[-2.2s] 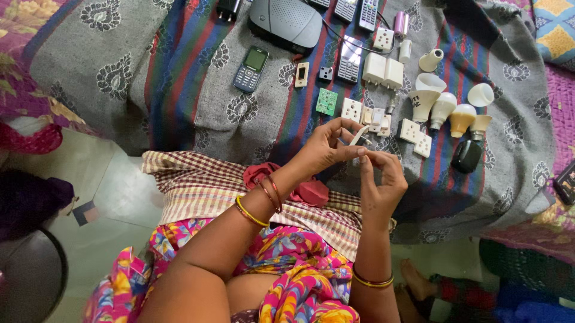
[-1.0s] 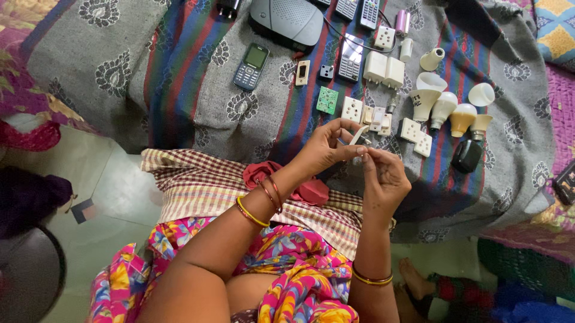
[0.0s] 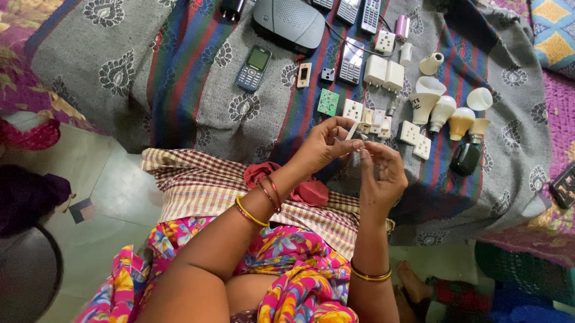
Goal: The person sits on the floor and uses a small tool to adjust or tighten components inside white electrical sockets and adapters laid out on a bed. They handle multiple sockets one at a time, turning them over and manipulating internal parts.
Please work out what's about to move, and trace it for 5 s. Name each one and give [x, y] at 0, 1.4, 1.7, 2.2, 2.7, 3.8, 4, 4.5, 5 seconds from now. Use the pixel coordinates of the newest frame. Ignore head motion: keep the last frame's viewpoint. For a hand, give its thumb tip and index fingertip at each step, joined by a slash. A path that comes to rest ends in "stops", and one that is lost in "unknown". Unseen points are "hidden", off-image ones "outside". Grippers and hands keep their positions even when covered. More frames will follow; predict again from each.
white electrical switch with black back: [353, 134] [350, 132] [349, 131] [351, 133] [352, 134] [338, 113] [337, 113] [303, 93] [265, 87]
tiny metal screw: hidden [360, 145] [361, 145] [363, 147] [362, 148] [346, 125] [346, 126] [314, 114] [292, 106]
left hand: [357, 144]/[355, 125] [355, 135]/[357, 126] [354, 133]/[358, 128] [357, 138]/[360, 128] [358, 140]/[358, 126] [342, 117]/[343, 104] [342, 117]/[343, 104] [305, 91]/[309, 86] [264, 82]/[271, 83]
right hand: [366, 152]/[372, 146] [365, 151]/[368, 148] [366, 152]/[369, 144] [368, 152]/[369, 145] [365, 152]/[368, 145] [352, 128]/[352, 121] [349, 129]/[353, 120] [331, 116]/[332, 108] [307, 105]/[307, 99]

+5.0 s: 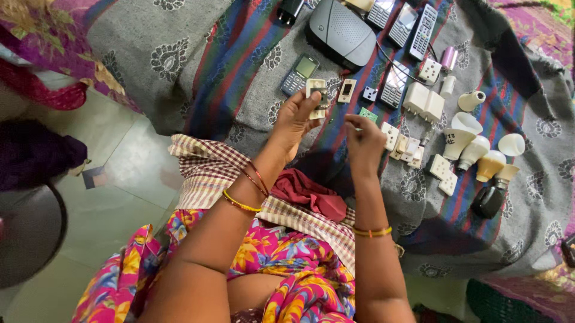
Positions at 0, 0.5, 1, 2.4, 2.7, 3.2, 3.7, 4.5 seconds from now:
white electrical switch with black back: [316, 99] [362, 126] [380, 138] stops
left hand: [318, 94]/[322, 95] [361, 137]/[367, 113] [379, 156]/[382, 126] [384, 156]/[387, 127] stops
right hand: [349, 122]/[350, 116] [369, 153]/[372, 144] [387, 162]/[390, 156] [391, 163]/[401, 158] [392, 163]/[401, 159] [391, 162]/[401, 156] stops

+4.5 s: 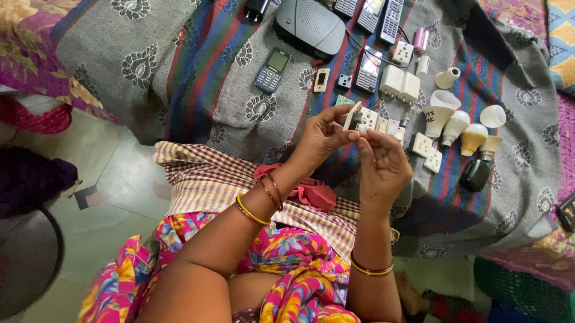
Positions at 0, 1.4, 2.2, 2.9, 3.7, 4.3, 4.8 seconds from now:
white electrical switch with black back: [354, 118] [353, 119] [351, 119] [351, 118] [351, 122] [353, 128] [350, 133]
left hand: [355, 134]/[356, 107] [355, 131]/[357, 109] [354, 131]/[358, 108] [353, 131]/[356, 108] [353, 131]/[358, 113] [353, 137]/[359, 123] [342, 124]/[357, 132]
right hand: [362, 141]/[371, 131] [361, 141]/[370, 134] [360, 141]/[369, 133] [356, 143]/[365, 134] [360, 144]/[368, 138] [362, 149]/[368, 144] [354, 150]/[360, 139]

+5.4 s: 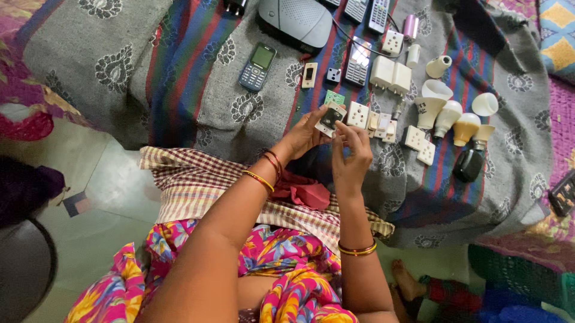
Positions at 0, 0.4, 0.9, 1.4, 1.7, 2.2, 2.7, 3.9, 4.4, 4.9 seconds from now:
white electrical switch with black back: [331, 119] [332, 126] [332, 128] [332, 129] [332, 130] stops
left hand: [325, 109]/[341, 112] [329, 116]/[345, 114] [331, 118]/[345, 116] [331, 119]/[345, 117] [331, 120]/[344, 117] stops
right hand: [338, 133]/[339, 121] [335, 133]/[337, 124] [335, 135]/[340, 129] [335, 135]/[338, 131] [336, 136]/[338, 131] [336, 136]/[339, 133] stops

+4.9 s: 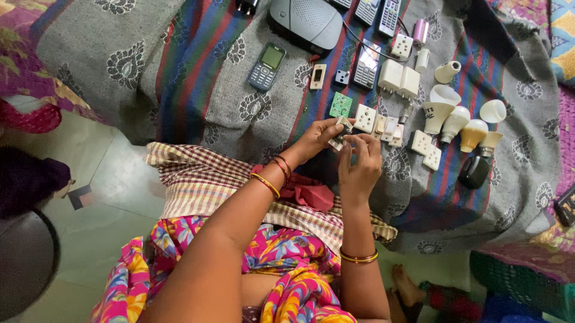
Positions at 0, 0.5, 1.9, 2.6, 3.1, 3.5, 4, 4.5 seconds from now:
tiny metal screw: [305, 109] [305, 109] [305, 109] [305, 109] [305, 109] [319, 119] [336, 129] [351, 140]
right hand: [346, 142]/[348, 137] [346, 142]/[348, 138] [344, 140]/[348, 137] [343, 140]/[348, 137] [327, 109]/[328, 105] [306, 106]/[303, 107] [369, 138]/[374, 135] [355, 143]/[360, 141]

